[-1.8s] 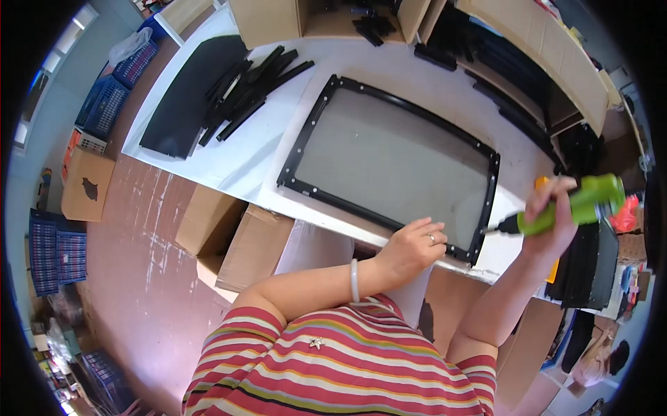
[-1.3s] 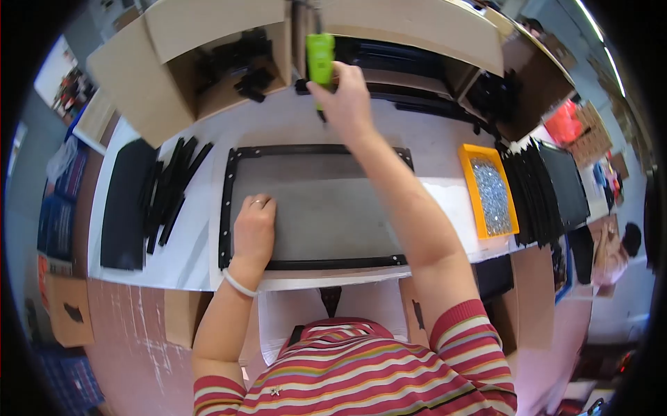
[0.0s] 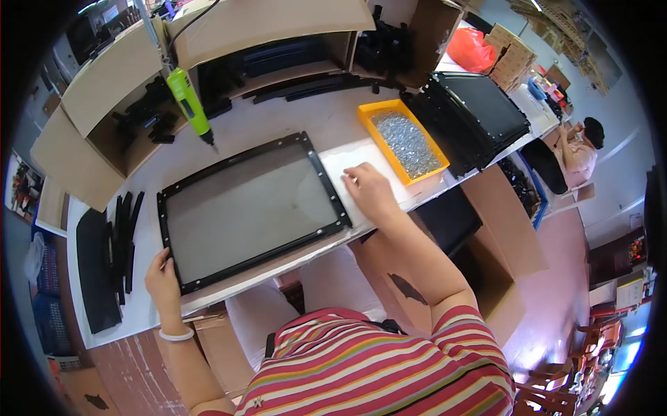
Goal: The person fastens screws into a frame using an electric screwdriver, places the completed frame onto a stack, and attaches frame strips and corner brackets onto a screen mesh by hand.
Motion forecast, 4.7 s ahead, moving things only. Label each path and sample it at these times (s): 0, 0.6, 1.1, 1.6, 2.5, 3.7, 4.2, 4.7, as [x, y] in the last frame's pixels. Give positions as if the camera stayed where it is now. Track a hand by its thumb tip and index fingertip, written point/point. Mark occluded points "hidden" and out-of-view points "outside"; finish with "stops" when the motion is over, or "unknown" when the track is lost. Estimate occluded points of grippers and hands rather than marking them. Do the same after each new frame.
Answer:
black framed mesh screen: [250, 211] [353, 213] [573, 61] [491, 92] [482, 99] hidden hidden hidden
gray mesh sheet: hidden hidden hidden hidden hidden [87, 285] [89, 292] [65, 323]
left hand: [169, 260]/[164, 248] [217, 284]/[222, 275] [308, 274]/[316, 264] [329, 342]/[366, 259] [295, 314]/[339, 281] [95, 323]/[102, 333] [100, 331]/[100, 337] [61, 347]/[60, 347]
right hand: [347, 178]/[350, 173] [493, 193]/[478, 188] [626, 143]/[634, 127] [499, 112]/[492, 88] [470, 113]/[471, 99] [316, 198]/[308, 191] stops

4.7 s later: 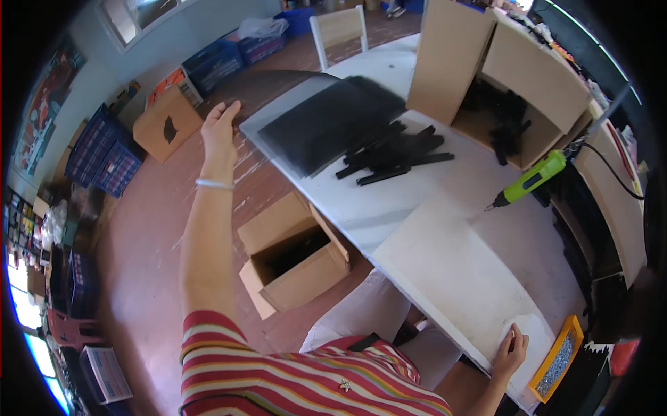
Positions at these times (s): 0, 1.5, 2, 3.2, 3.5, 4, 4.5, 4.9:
gray mesh sheet: [292, 114] [466, 288] [478, 298] stops
long black frame strip: hidden [583, 281] [575, 271] [562, 284] [560, 285] [543, 302] [543, 302] [548, 300]
long black frame strip: hidden [582, 270] [575, 260] [568, 286] [565, 283] [561, 246] [557, 257] [557, 257]
left hand: [238, 103]/[235, 101] [446, 225]/[441, 225] [446, 269]/[459, 250] [540, 300]/[555, 277] [572, 288]/[574, 281] [568, 236]/[565, 232] [558, 274]/[555, 259] [549, 299]/[554, 294]
right hand: [512, 335]/[515, 326] [545, 334]/[546, 328] [572, 282]/[579, 271] [572, 301]/[580, 288] [578, 304]/[585, 296] [581, 302]/[588, 302] [583, 301]/[591, 308] [587, 298]/[589, 300]

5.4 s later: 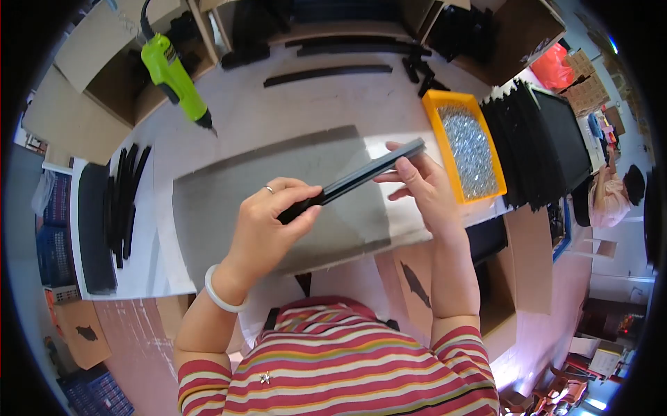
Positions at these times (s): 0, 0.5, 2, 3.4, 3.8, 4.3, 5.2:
gray mesh sheet: [281, 203] [281, 203] [285, 221] [270, 223] [272, 221] [282, 209] [285, 185]
long black frame strip: [352, 180] [325, 282] [310, 293] [297, 279] [293, 277] [290, 271] [282, 248]
left hand: [311, 209]/[315, 187] [270, 311]/[264, 289] [244, 292]/[256, 279] [215, 298]/[223, 293] [224, 307]/[217, 308] [264, 291]/[278, 270] [255, 260]/[273, 246]
right hand: [402, 155]/[388, 150] [363, 267]/[349, 256] [330, 285]/[327, 279] [340, 270]/[337, 268] [335, 268]/[331, 264] [337, 266]/[324, 269] [418, 82]/[426, 71]

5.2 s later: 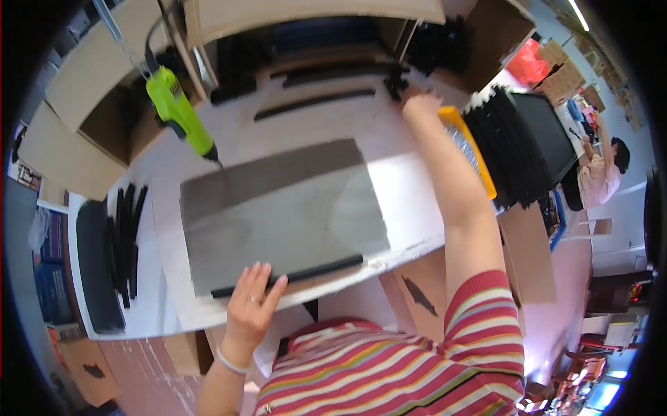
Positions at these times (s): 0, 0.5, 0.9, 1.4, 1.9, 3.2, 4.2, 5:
black corner bracket: [404, 96] [394, 187] [417, 226] [398, 249] [395, 248] hidden [384, 239] [378, 239]
left hand: [266, 291]/[282, 277] [262, 288]/[281, 274] [261, 289]/[276, 274] [261, 292]/[278, 279] [272, 293]/[287, 281] [296, 285]/[317, 265] stops
right hand: [401, 101]/[408, 89] [420, 191]/[411, 179] [427, 226]/[434, 207] [395, 257]/[401, 215] [388, 258]/[394, 226] unknown

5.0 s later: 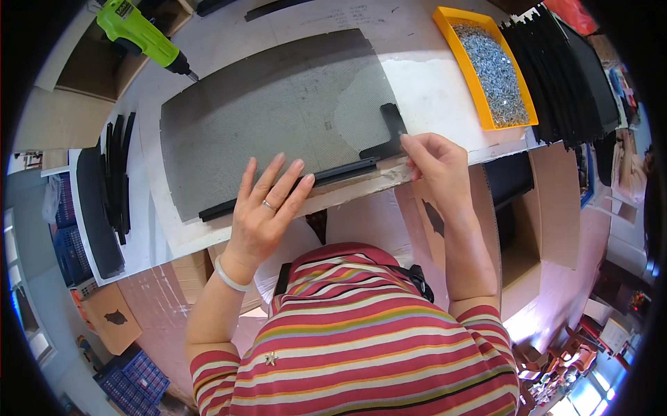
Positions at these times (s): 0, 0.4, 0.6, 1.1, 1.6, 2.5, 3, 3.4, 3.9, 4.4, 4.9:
long black frame strip: [290, 187] [284, 183] [282, 179] [283, 181] [285, 179] [283, 189] [273, 195] [283, 194] stops
left hand: [293, 200]/[310, 176] [291, 194]/[305, 170] [289, 193]/[302, 166] [288, 193]/[300, 169] [288, 194]/[303, 168] [313, 190]/[320, 171] [313, 194]/[307, 161] [319, 193]/[315, 160] [317, 191]/[317, 162] [311, 186]/[328, 165] [324, 187]/[331, 163]
right hand: [403, 137]/[400, 145] [405, 149]/[411, 130] [401, 157]/[407, 135] [401, 161]/[407, 141] [401, 161]/[402, 140] [394, 169]/[396, 153] [391, 168]/[389, 156] [390, 168]/[391, 154] [382, 167]/[399, 135] [388, 170]/[393, 151] [388, 168]/[390, 153]

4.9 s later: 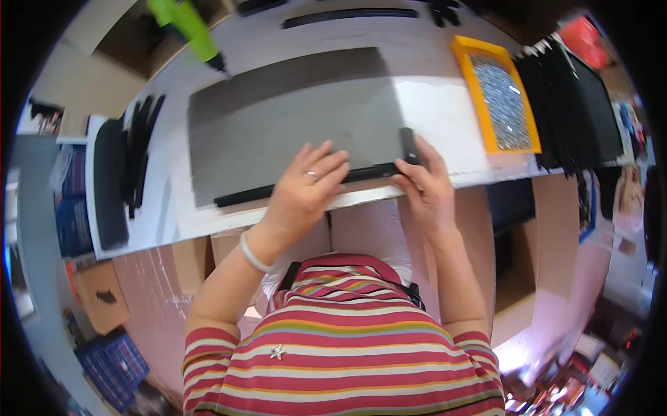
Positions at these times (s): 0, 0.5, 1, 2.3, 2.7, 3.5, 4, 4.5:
long black frame strip: [298, 186] [284, 188] [298, 186] [288, 191] [287, 191] [313, 188] [307, 186] [300, 186]
left hand: [337, 188]/[346, 167] [330, 187]/[347, 169] [333, 187]/[353, 169] [350, 191]/[362, 171] [340, 192]/[354, 168] [327, 193]/[331, 178] [324, 193]/[329, 178] [327, 188]/[336, 171]
right hand: [397, 179]/[399, 164] [397, 177]/[398, 163] [399, 179]/[403, 153] [381, 185]/[389, 168] [385, 186]/[380, 171] [390, 189]/[383, 174] [409, 185]/[414, 170] [409, 177]/[409, 163]

